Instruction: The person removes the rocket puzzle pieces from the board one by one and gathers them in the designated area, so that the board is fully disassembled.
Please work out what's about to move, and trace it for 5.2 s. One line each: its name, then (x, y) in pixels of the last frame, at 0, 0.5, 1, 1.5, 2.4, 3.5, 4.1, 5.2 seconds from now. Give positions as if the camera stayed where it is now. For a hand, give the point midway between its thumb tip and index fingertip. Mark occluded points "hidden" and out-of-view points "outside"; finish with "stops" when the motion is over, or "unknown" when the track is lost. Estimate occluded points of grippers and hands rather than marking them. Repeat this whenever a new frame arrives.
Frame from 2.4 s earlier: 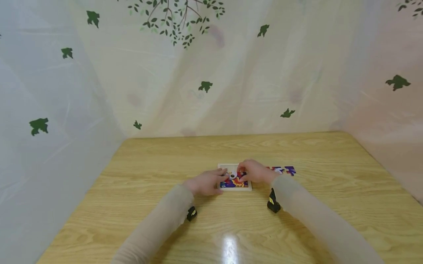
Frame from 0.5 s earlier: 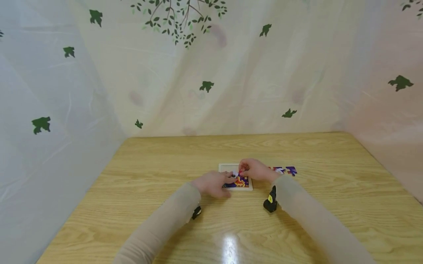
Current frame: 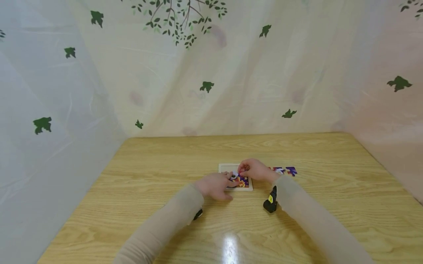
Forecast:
red and purple puzzle piece: (243, 174) (243, 174) (241, 175) (251, 175) (294, 174) (301, 181) (296, 180) (296, 181)
right hand: (240, 173) (241, 172) (239, 170) (249, 170) (288, 168) (298, 182) (295, 181) (294, 181)

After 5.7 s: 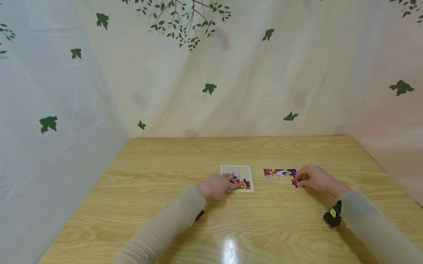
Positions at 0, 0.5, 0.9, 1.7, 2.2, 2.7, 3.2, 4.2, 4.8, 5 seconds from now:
right hand: (296, 184) (295, 179) (287, 178) (252, 178) (241, 179) (239, 173) stops

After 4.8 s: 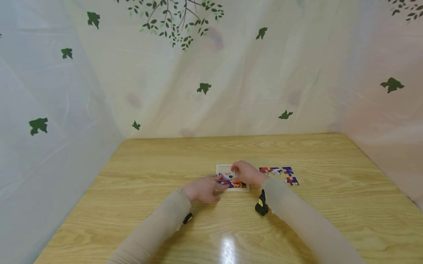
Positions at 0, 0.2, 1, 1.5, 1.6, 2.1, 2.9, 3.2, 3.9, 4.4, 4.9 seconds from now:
white and orange puzzle piece: (232, 176) (232, 176) (232, 176) (233, 175) (233, 175) (233, 174) (231, 171) (237, 169) (266, 167) (281, 174) (281, 184)
right hand: (232, 176) (232, 176) (231, 176) (232, 175) (232, 175) (232, 174) (230, 169) (236, 167) (265, 163) (280, 170) (280, 182)

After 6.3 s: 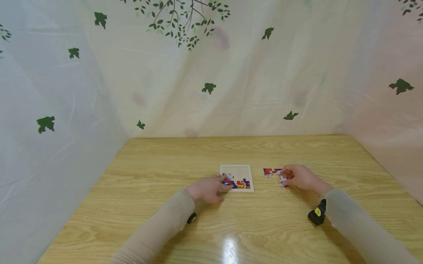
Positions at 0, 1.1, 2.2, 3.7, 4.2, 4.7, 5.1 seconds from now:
right hand: (281, 180) (281, 180) (252, 183) (232, 178) (229, 178) stops

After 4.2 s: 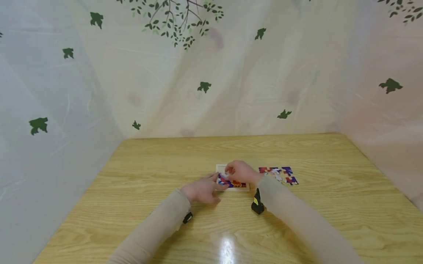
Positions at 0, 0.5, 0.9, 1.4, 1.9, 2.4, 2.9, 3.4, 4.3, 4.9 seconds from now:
purple and white puzzle piece: (223, 176) (223, 174) (223, 174) (223, 175) (223, 174) (223, 174) (224, 171) (228, 166) (251, 173) (264, 180)
right hand: (226, 176) (225, 175) (225, 174) (225, 174) (226, 172) (226, 173) (226, 169) (231, 165) (253, 170) (266, 178)

